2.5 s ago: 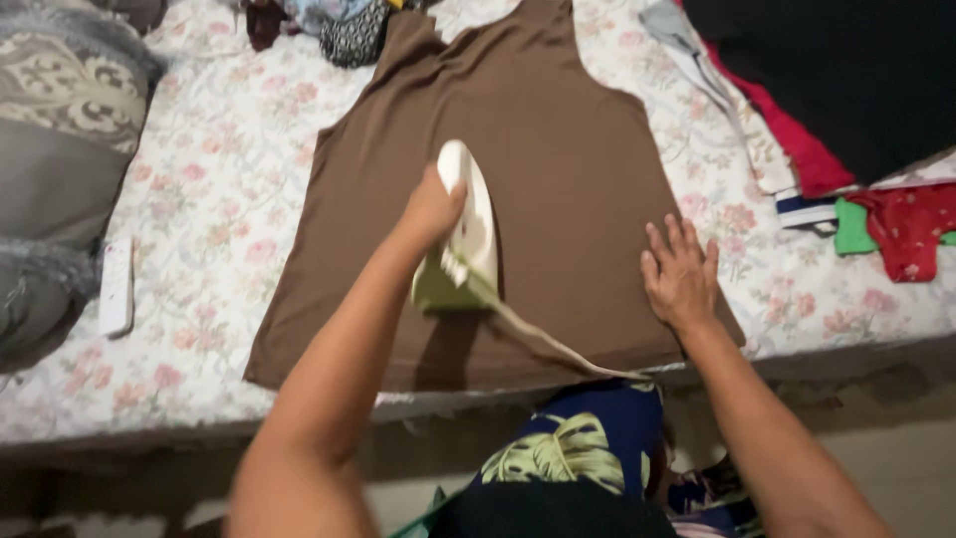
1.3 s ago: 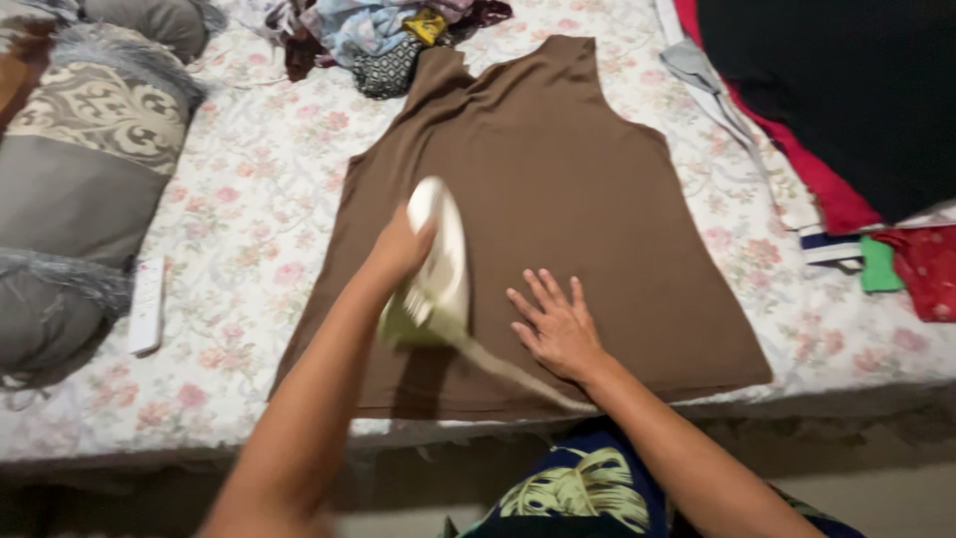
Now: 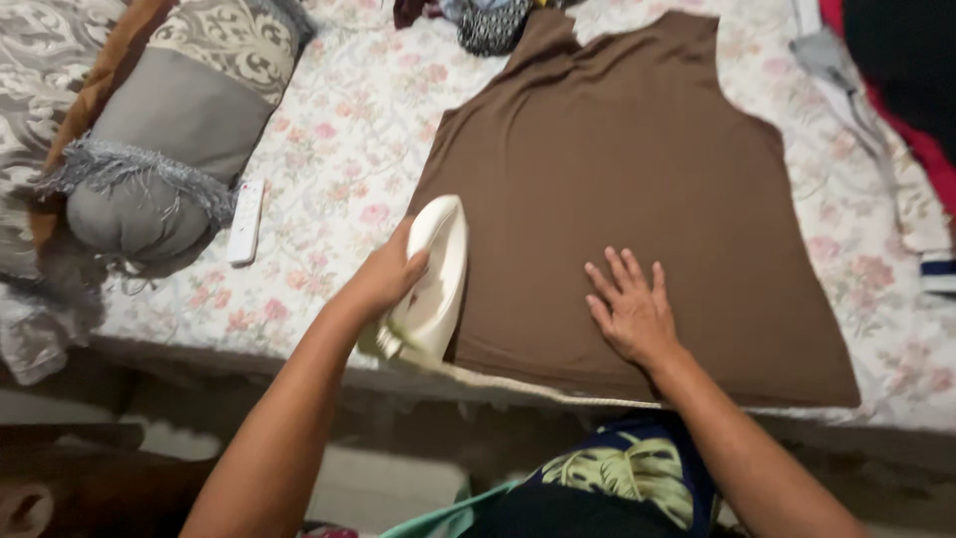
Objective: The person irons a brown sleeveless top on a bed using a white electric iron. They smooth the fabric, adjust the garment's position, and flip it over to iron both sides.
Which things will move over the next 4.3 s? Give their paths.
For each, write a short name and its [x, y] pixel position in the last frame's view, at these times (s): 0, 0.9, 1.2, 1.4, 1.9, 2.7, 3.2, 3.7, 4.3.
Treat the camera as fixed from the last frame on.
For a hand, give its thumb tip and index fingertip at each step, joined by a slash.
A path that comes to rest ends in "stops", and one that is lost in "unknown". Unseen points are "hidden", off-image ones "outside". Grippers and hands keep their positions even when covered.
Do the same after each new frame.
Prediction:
white electric iron: [427, 281] [461, 186] [415, 268] [396, 320] [469, 190] [497, 330] [542, 179] [684, 280] [791, 334]
left hand: [424, 253]/[414, 220] [457, 137]/[439, 127] [411, 240]/[403, 203] [390, 294]/[382, 259] [474, 144]/[471, 125] [501, 297]/[492, 256] [545, 125]/[531, 118] [713, 252]/[687, 217] [506, 239]/[505, 225]
right hand: [591, 303]/[591, 266] [597, 301]/[595, 265] [594, 301]/[595, 266] [592, 302]/[593, 267] [592, 304]/[592, 267] [597, 306]/[602, 268] [760, 318]/[782, 283] [789, 277]/[781, 269] [809, 336]/[802, 276]

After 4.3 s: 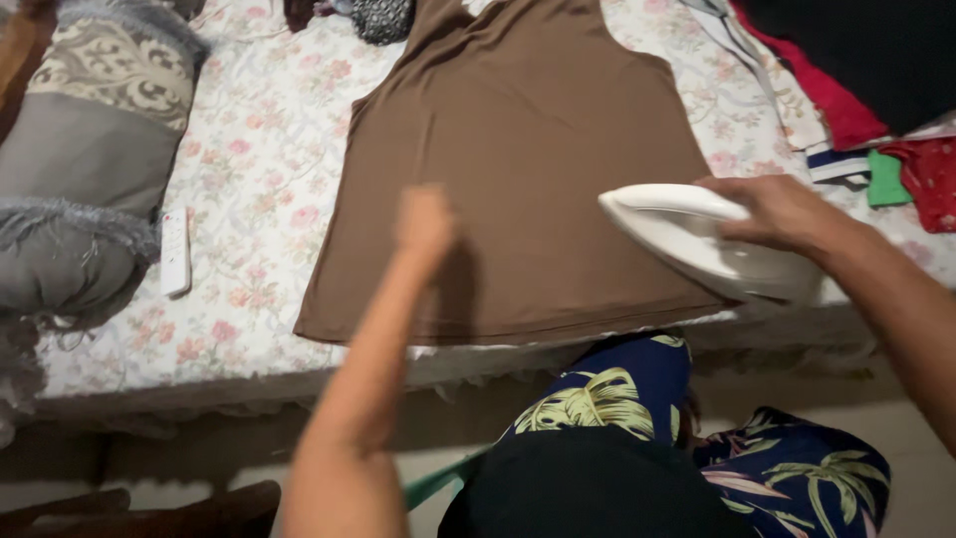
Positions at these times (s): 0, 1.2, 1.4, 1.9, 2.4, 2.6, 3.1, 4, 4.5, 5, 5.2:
white electric iron: [705, 239] [553, 287] [690, 269] [638, 210] [589, 111] [621, 157] [699, 238] [678, 177] [694, 223] [656, 168] [626, 120]
left hand: [442, 214]/[439, 202] [308, 278]/[297, 282] [369, 252]/[364, 237] [578, 273]/[561, 225] [575, 275]/[562, 229] [575, 275]/[556, 224] [570, 268]/[554, 218] [577, 272]/[569, 227] [618, 326]/[620, 264] [622, 326]/[626, 266] [621, 332]/[624, 271]
right hand: [719, 236]/[704, 186] [549, 285]/[536, 255] [697, 245]/[693, 215] [636, 182]/[633, 155] [575, 69]/[582, 56] [604, 115]/[612, 95] [697, 209]/[695, 182] [668, 134]/[670, 115] [710, 217]/[704, 167] [662, 146]/[662, 111] [626, 89]/[630, 61]

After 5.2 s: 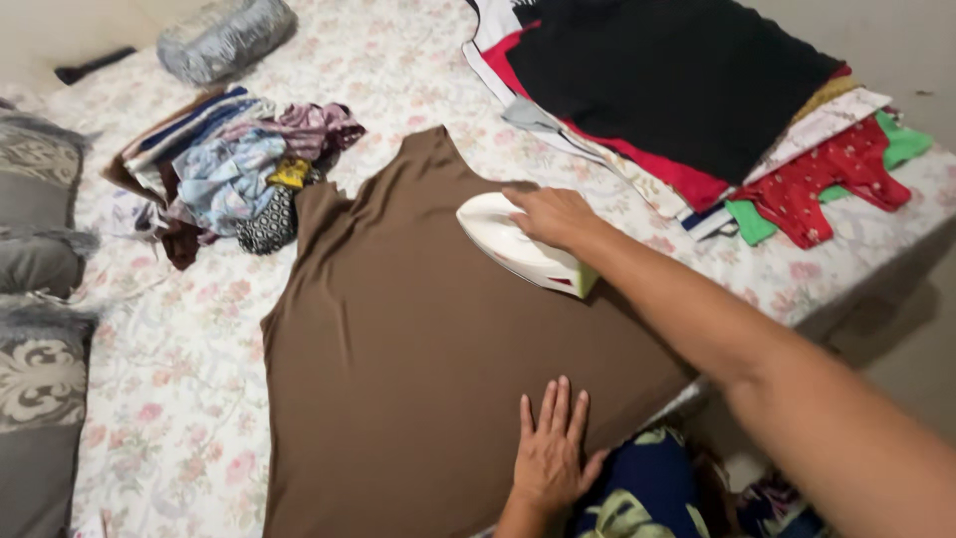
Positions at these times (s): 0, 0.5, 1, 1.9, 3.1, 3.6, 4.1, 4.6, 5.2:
white electric iron: [523, 242] [538, 280] [567, 332] [515, 304] [625, 207] [625, 207] [625, 207] [624, 207] [605, 232]
brown sleeveless top: [441, 336] [441, 336] [441, 336] [441, 336] [441, 336] [441, 335] [474, 385] [484, 371] [479, 366]
left hand: [603, 455]/[580, 391] [596, 445]/[562, 386] [513, 398]/[482, 363] [507, 412]/[469, 375] [303, 446]/[267, 439] [244, 451]/[239, 461] outside [290, 426]/[282, 450] [281, 406]/[265, 405]
right hand: [511, 219]/[505, 191] [562, 263]/[519, 229] [602, 310]/[548, 292] [529, 289]/[484, 263] [595, 294]/[595, 270] [644, 278]/[653, 274] [745, 364]/[760, 348] [641, 213]/[654, 189] [599, 226]/[610, 184]

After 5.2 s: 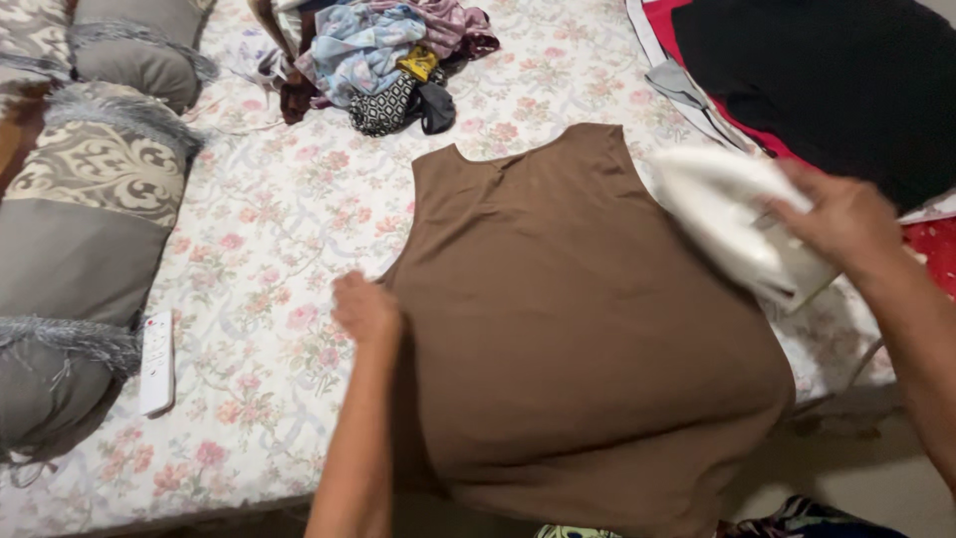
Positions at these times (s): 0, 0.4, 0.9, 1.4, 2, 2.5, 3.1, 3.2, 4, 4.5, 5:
white electric iron: [744, 224] [633, 272] [624, 165] [653, 349] [566, 185] [612, 255] [481, 175] [472, 172] [499, 273] [577, 298] [573, 190]
left hand: [381, 283]/[366, 278] [541, 297]/[516, 262] [542, 294]/[516, 258] [510, 288]/[485, 255] [466, 233]/[445, 212] [432, 159]/[426, 150] [413, 157]/[404, 150] [412, 171]/[403, 161] [509, 233]/[509, 232] [601, 257]/[594, 242] [599, 133]/[583, 129]
right hand: [758, 211]/[781, 174] [649, 254]/[645, 220] [623, 130]/[635, 116] [665, 339]/[653, 293] [565, 155]/[568, 136] [616, 231]/[595, 198] [473, 142]/[473, 119] [463, 139]/[467, 120] [632, 268]/[637, 237] [679, 273]/[685, 241] [689, 274]/[695, 245]

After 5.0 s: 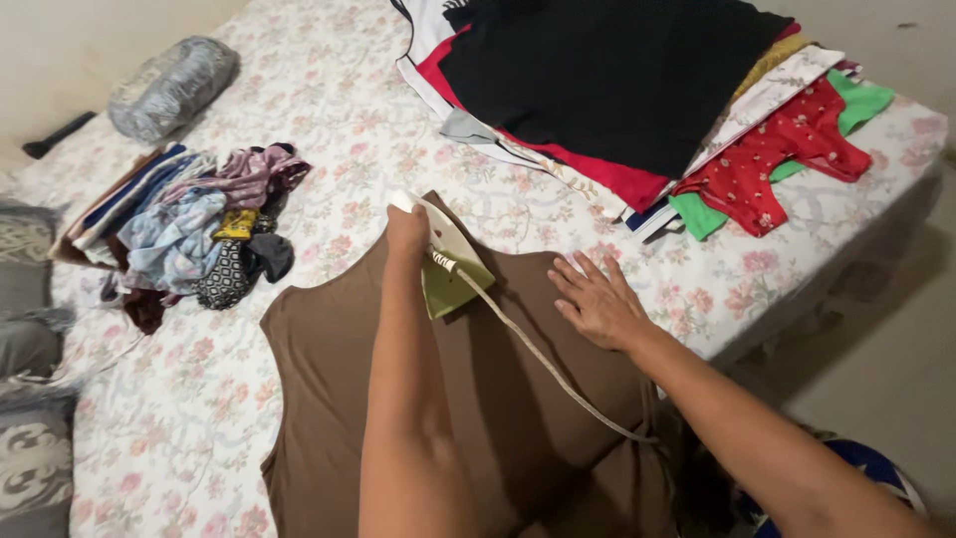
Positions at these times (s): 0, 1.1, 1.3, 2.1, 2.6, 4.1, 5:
white electric iron: [441, 257] [329, 382] [324, 353] [297, 502] [289, 508] [360, 494] [364, 320]
left hand: [418, 209]/[406, 209] [296, 351]/[284, 346] [290, 324]/[281, 324] [258, 481]/[234, 471] [269, 490]/[255, 470] [338, 466]/[311, 439] [339, 284]/[335, 278]
right hand: [559, 306]/[553, 271] [564, 294]/[556, 261] [565, 292]/[556, 260] [561, 287]/[551, 255] [565, 290]/[556, 257] [533, 305]/[529, 274] [521, 284]/[515, 249]

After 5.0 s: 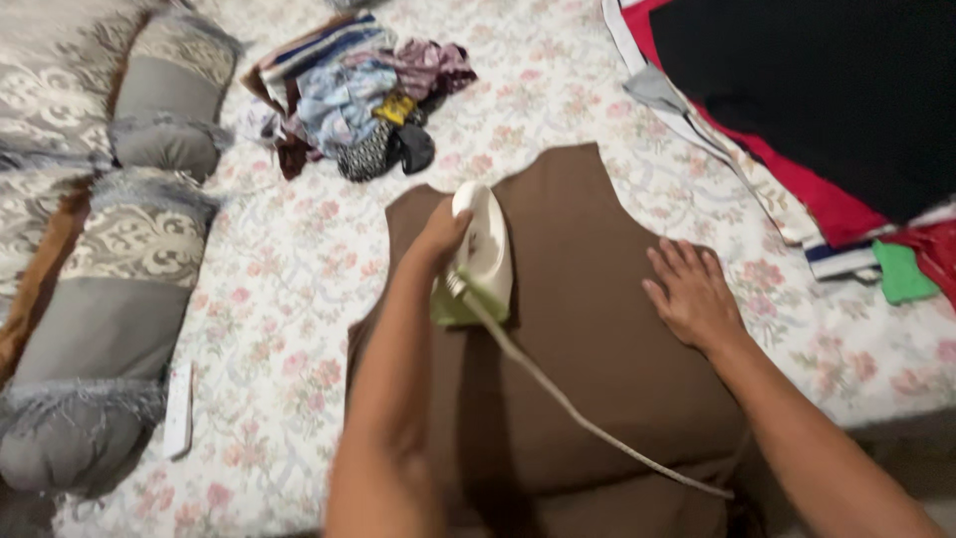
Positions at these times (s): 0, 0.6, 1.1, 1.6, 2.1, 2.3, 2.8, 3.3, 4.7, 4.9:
white electric iron: [475, 254] [479, 354] [535, 205] [548, 399] [569, 248] [570, 209] [611, 337] [616, 361] [487, 434] [637, 387]
brown sleeveless top: [545, 344] [545, 344] [545, 344] [545, 344] [545, 344] [545, 344] [545, 344] [545, 344] [514, 346] [508, 348]
left hand: [469, 212]/[464, 205] [474, 323]/[463, 291] [528, 166]/[519, 164] [548, 371]/[526, 329] [574, 202]/[552, 181] [569, 156]/[548, 154] [620, 291]/[579, 264] [481, 354]/[476, 348] [311, 387]/[310, 391] [327, 378]/[323, 388]
right hand: [648, 286]/[656, 249] [641, 289]/[649, 253] [641, 291]/[649, 255] [644, 285]/[651, 252] [650, 282]/[652, 253] [650, 282]/[660, 247] [668, 261]/[670, 256] [587, 327]/[591, 307] [466, 442]/[459, 387] [627, 374]/[638, 323]

